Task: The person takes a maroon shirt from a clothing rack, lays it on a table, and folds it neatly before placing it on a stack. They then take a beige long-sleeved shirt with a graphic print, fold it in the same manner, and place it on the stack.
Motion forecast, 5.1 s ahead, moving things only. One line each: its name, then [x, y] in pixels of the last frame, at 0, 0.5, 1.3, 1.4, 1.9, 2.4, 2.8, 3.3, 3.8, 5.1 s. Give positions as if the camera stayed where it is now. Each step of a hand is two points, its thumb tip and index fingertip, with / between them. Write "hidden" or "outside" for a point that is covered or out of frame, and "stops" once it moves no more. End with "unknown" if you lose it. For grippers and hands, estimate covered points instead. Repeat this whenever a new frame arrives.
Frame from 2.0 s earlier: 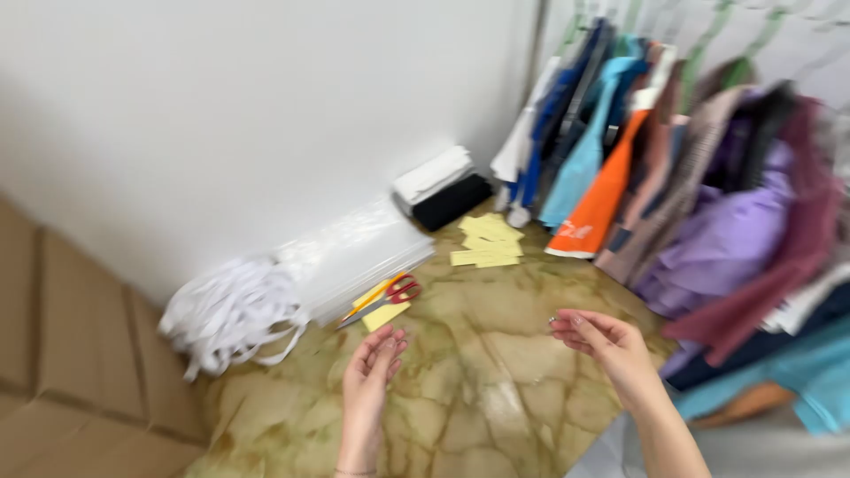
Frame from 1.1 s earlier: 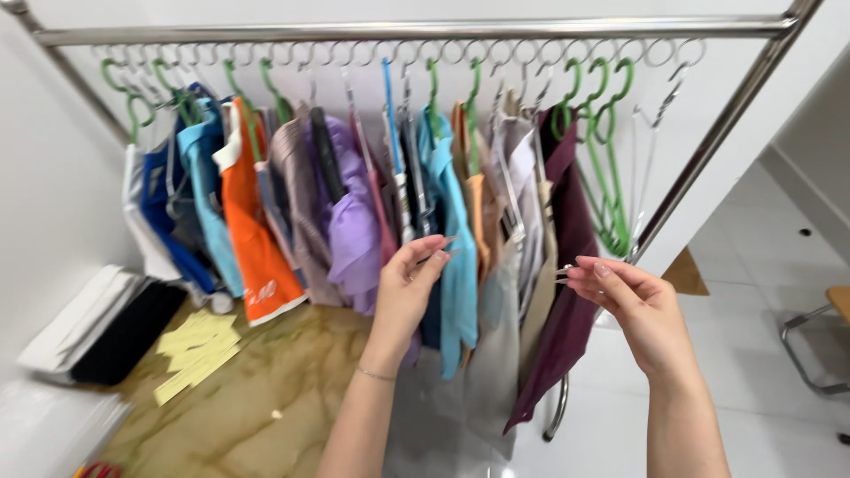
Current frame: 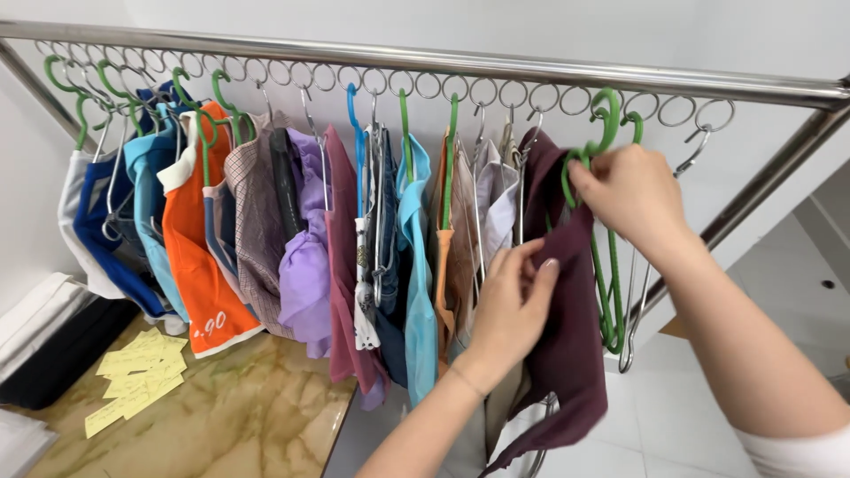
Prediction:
maroon button-up shirt: [564, 319] [588, 380] [521, 434] [528, 428] [518, 449] outside outside outside outside outside
green plastic hanger: [575, 183] [567, 229] [597, 243] [580, 231] [550, 239] [550, 239] [550, 239] [550, 239] [550, 239] hidden
left hand: [552, 263]/[541, 245] [648, 427]/[582, 410] [534, 380]/[539, 400] [531, 387]/[545, 399] [500, 383]/[515, 403] outside outside outside outside unknown
right hand: [572, 166]/[597, 202] [562, 234]/[583, 247] [578, 152]/[598, 183] [567, 147]/[587, 176] [602, 269]/[625, 282] outside outside unknown

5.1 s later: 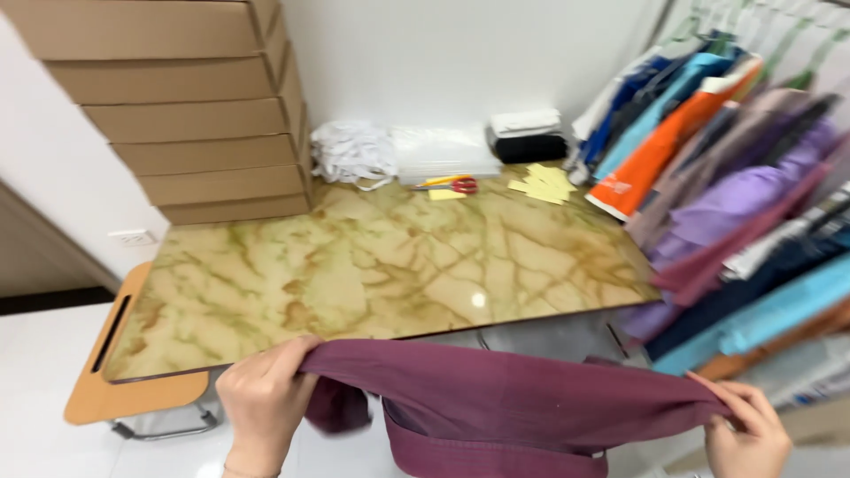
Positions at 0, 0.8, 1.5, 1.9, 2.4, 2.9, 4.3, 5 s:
maroon button-up shirt: [498, 405] [451, 243] [448, 249] [448, 257] [448, 256] [451, 268] [461, 302] [456, 280]
left hand: [292, 352]/[318, 341] [285, 135]/[284, 134] [362, 197]/[353, 194] [398, 204]/[389, 213] [428, 196]/[427, 207] [370, 302]/[366, 318] [354, 396]/[356, 402] [361, 349]/[361, 349]
right hand: [707, 403]/[707, 374] [602, 110]/[590, 107] [504, 177]/[503, 167] [485, 215]/[493, 216] [448, 187]/[449, 186] [531, 251]/[528, 248] [597, 355]/[605, 358] [584, 315]/[592, 304]

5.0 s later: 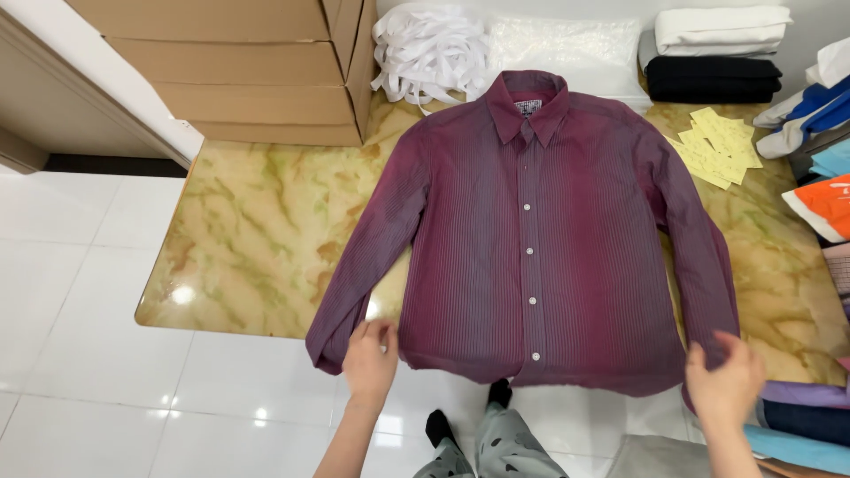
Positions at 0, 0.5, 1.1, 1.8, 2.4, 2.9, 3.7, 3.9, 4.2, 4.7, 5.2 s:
maroon button-up shirt: [529, 252] [529, 252] [529, 252] [529, 252] [529, 252] [538, 240] [537, 238] [535, 234] [532, 227] [543, 227] [542, 245]
left hand: [393, 330]/[394, 327] [471, 202]/[455, 179] [502, 171]/[492, 141] [449, 304]/[440, 267] [322, 353]/[354, 355] [261, 334]/[258, 329] [237, 265]/[237, 290] [232, 264]/[230, 281] [207, 179]/[210, 191] [510, 292]/[510, 291] [441, 216]/[439, 234]
right hand: [695, 346]/[713, 335] [579, 198]/[594, 170] [566, 162]/[573, 131] [598, 308]/[613, 277] [593, 324]/[612, 294] [572, 304]/[580, 278] [564, 289]/[568, 262] [541, 241]/[543, 215] [535, 226]/[538, 203] [661, 245]/[605, 257] [555, 354]/[574, 295]

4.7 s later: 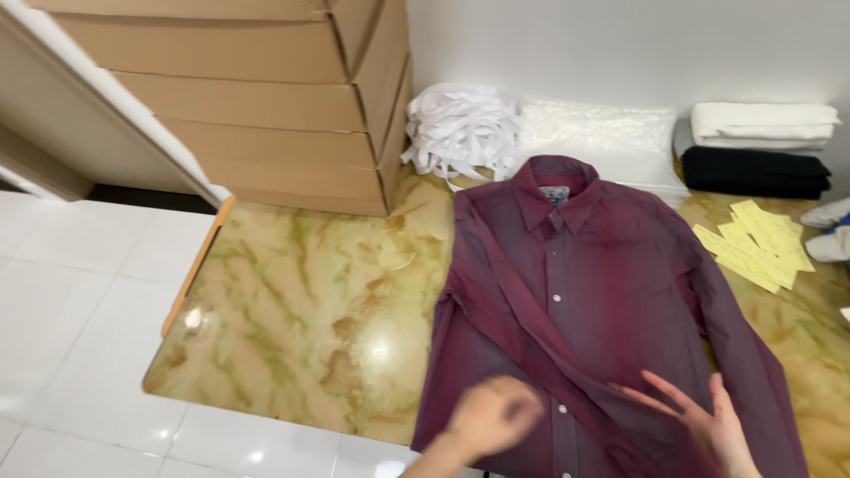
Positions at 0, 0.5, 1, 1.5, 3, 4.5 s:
maroon button-up shirt: [571, 332] [567, 339] [563, 354] [559, 343] [556, 339] [556, 328]
left hand: [532, 404]/[531, 401] [459, 295]/[456, 315] [450, 311]/[451, 326] [489, 282]/[485, 244] [534, 335]/[520, 296] [430, 416]/[428, 421]
right hand: [708, 372]/[641, 374] [579, 469]/[603, 402] outside/[698, 463] [617, 416]/[648, 392] outside [693, 247]/[674, 226]

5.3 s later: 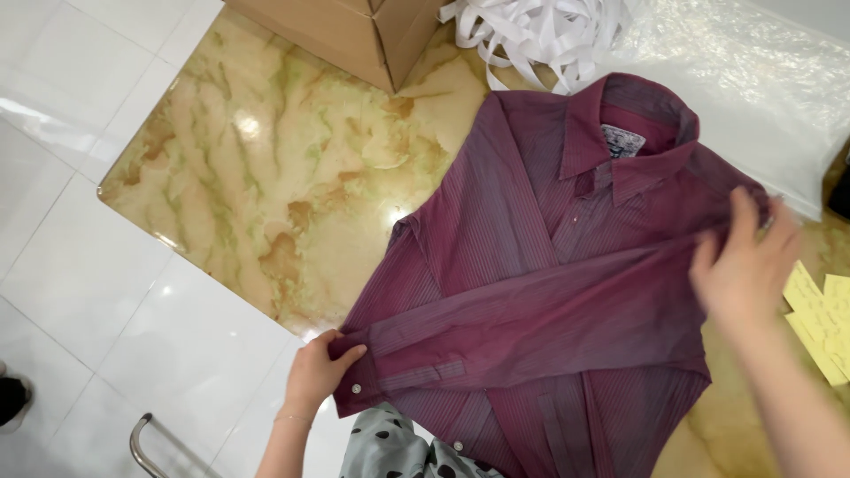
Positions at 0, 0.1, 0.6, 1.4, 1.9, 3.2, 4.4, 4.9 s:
maroon button-up shirt: [545, 299] [545, 296] [544, 291] [549, 289] [562, 270] [537, 310] [508, 350] [512, 324]
left hand: [361, 347]/[347, 346] [362, 344]/[339, 343] [443, 347]/[429, 301] [406, 193]/[394, 175] [498, 116]/[491, 117] [462, 187]/[464, 169] [431, 239]/[449, 198] [539, 277]/[555, 241]
right hand: [705, 238]/[733, 196] [634, 266]/[668, 224] [578, 298]/[585, 254] [745, 225]/[764, 223] [766, 234]/[779, 227] [685, 301]/[708, 296] [668, 338]/[688, 319] [536, 267]/[551, 236]

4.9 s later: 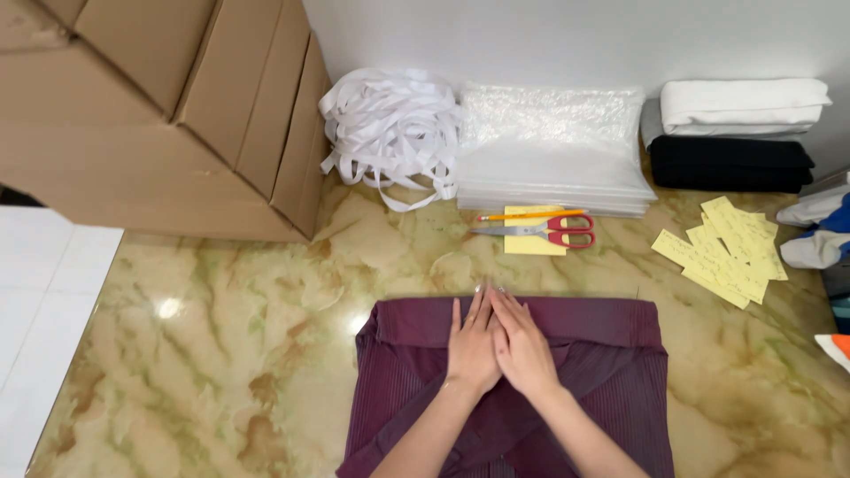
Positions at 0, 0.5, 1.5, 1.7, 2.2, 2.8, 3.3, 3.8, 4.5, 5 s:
maroon button-up shirt: [509, 388] [509, 388] [508, 419] [504, 420] [504, 420] [500, 432] [499, 437] [497, 424] [498, 406] [506, 429]
left hand: [504, 332]/[499, 296] [418, 312]/[406, 276] [393, 357]/[396, 328] [518, 348]/[509, 314] [475, 353]/[454, 311] [384, 372]/[373, 334] [348, 389]/[371, 377] [379, 385]/[379, 340] [371, 355]/[374, 324] [364, 423]/[392, 382]
right hand: [497, 325]/[495, 294] [597, 333]/[610, 296] [626, 401]/[616, 377] [624, 390]/[612, 352] [539, 365]/[554, 324] [617, 372]/[620, 344] [641, 416]/[622, 404] [600, 426]/[595, 355] [612, 360]/[607, 328] [610, 418]/[601, 365]

